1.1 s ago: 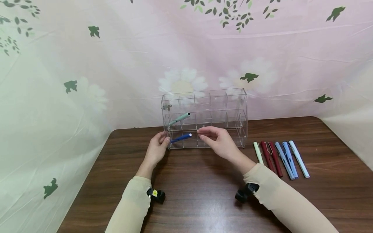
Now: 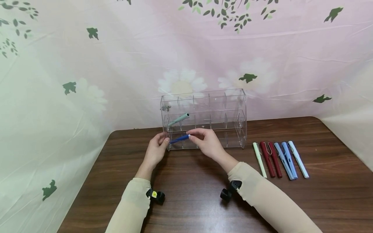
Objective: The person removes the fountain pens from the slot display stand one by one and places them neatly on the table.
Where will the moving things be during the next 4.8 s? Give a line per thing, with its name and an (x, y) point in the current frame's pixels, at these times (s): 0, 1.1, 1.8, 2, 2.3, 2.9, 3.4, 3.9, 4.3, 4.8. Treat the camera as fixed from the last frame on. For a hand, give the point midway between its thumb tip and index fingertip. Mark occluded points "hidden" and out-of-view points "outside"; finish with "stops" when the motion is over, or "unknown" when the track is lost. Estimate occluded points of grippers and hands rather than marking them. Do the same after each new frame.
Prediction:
dark blue fountain pen: (180, 138) (191, 134) (205, 128) (209, 127) (216, 129) (233, 134) (246, 136) (260, 138) (272, 140) (288, 142)
right hand: (190, 136) (204, 129) (222, 121) (226, 120) (233, 119) (246, 118) (257, 117) (272, 118) (283, 120) (296, 120)

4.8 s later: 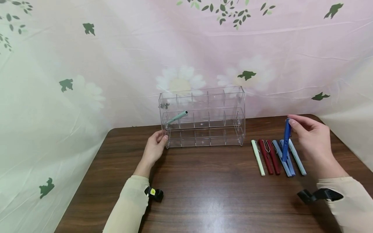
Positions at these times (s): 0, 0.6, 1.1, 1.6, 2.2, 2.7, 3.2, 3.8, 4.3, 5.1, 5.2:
dark blue fountain pen: (286, 140) (299, 145) (304, 153) (302, 156) stops
right hand: (295, 118) (303, 124) (304, 132) (302, 136) (305, 138) (297, 127) (280, 121) (264, 118) (247, 117) (225, 117) (221, 116)

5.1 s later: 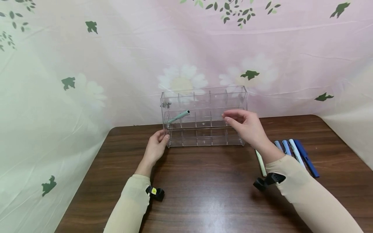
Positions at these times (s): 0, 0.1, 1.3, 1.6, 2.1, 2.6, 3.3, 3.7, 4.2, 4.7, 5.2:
sage green fountain pen: (179, 116) (179, 116) (179, 116) (179, 116) (179, 117) (180, 116) (187, 111) (194, 109) (207, 109) (222, 112) (242, 119)
right hand: (227, 117) (224, 116) (199, 112) (195, 111) (190, 111) (191, 111) (201, 106) (210, 104) (224, 102) (241, 101) (260, 100)

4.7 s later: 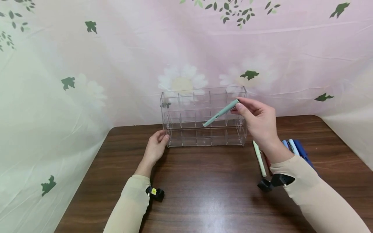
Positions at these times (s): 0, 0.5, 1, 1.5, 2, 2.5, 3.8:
sage green fountain pen: (221, 113) (241, 119) (264, 124) (282, 133) (298, 141) (311, 149) (314, 158)
right hand: (240, 101) (259, 100) (278, 104) (293, 111) (304, 119) (313, 126) (316, 140)

